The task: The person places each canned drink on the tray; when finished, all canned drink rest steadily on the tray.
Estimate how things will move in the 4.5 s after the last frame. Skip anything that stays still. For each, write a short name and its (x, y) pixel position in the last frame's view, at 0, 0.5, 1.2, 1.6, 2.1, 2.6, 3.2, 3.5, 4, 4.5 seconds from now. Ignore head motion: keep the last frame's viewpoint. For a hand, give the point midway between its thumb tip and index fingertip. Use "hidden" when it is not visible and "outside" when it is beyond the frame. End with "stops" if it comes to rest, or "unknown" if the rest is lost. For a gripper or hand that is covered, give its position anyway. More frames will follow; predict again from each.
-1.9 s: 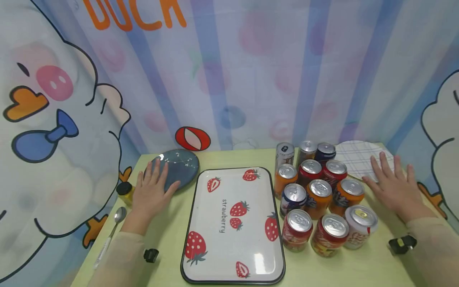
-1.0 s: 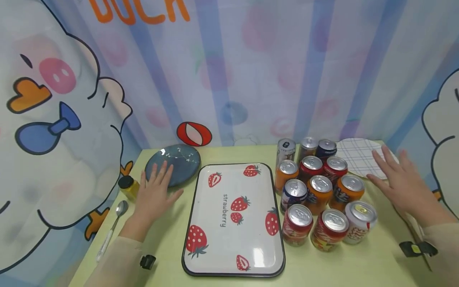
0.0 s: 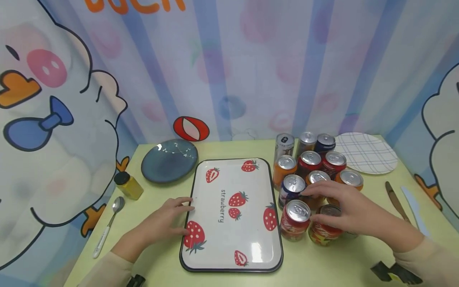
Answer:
red and pink soda can: (295, 219) (295, 219) (291, 215) (262, 209) (231, 186) (214, 169) stops
right hand: (300, 203) (292, 210) (287, 207) (258, 203) (230, 179) (213, 161) (211, 158) (214, 159) (228, 183) (254, 211)

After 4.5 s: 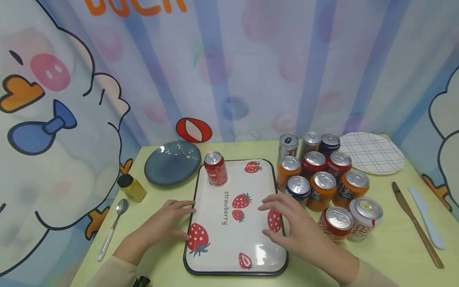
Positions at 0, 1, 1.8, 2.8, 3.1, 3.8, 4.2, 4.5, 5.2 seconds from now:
red and yellow soda can: (336, 222) (332, 226) (324, 227) (247, 176) (241, 170) (238, 166) stops
right hand: (258, 213) (319, 214) (318, 218) (245, 170) (239, 162) (235, 157) (240, 164) (250, 177) (309, 200)

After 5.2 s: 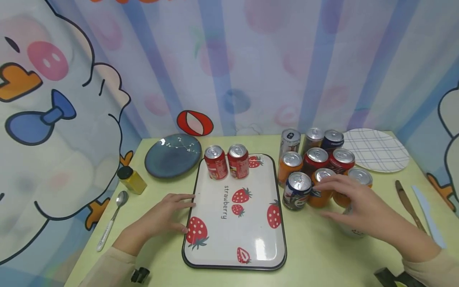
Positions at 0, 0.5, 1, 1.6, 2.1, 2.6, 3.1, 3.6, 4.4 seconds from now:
white soda can with red lettering: (351, 226) (361, 218) (361, 219) (358, 222) (305, 212) (267, 174) (262, 165) (259, 164) (259, 163)
right hand: (310, 198) (346, 207) (352, 207) (346, 211) (301, 201) (266, 167) (259, 156) (256, 155) (276, 170)

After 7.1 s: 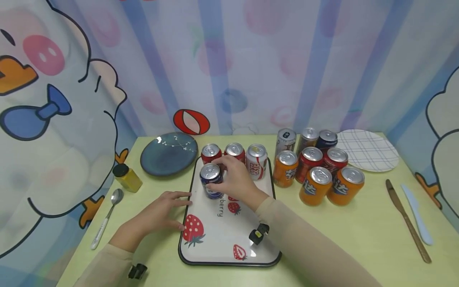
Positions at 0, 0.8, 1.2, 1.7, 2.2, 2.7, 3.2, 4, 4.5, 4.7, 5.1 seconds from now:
orange Fanta can: (316, 186) (316, 186) (316, 186) (316, 185) (299, 186) (251, 184) (235, 181) stops
right hand: (211, 172) (272, 189) (306, 179) (311, 179) (295, 180) (249, 177) (234, 172) (270, 179) (325, 174) (339, 172) (339, 177)

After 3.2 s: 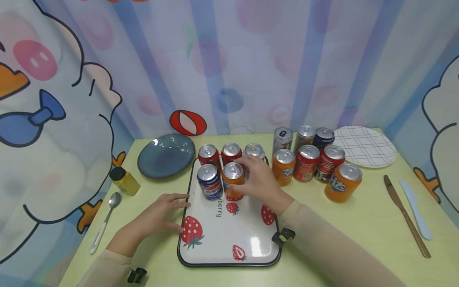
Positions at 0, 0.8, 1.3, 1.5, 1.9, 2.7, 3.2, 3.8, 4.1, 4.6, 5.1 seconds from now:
orange Fanta can: (343, 183) (343, 183) (343, 183) (343, 183) (340, 180) (290, 182) (258, 179) stops
right hand: (232, 172) (268, 179) (322, 172) (336, 170) (336, 174) (287, 176) (255, 171) (263, 170) (296, 164) (324, 154) (324, 159)

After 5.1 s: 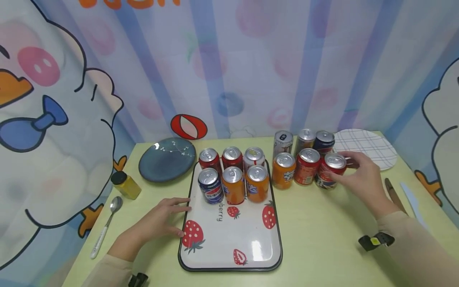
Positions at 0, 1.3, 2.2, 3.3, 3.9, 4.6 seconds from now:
red cola can with picture label: (331, 171) (218, 210) (214, 213) stops
red Coca-Cola can: (306, 166) (306, 166) (306, 166) (306, 165) (303, 185) (251, 208)
right hand: (325, 162) (216, 200) (239, 193) (301, 157) (298, 176) (249, 200)

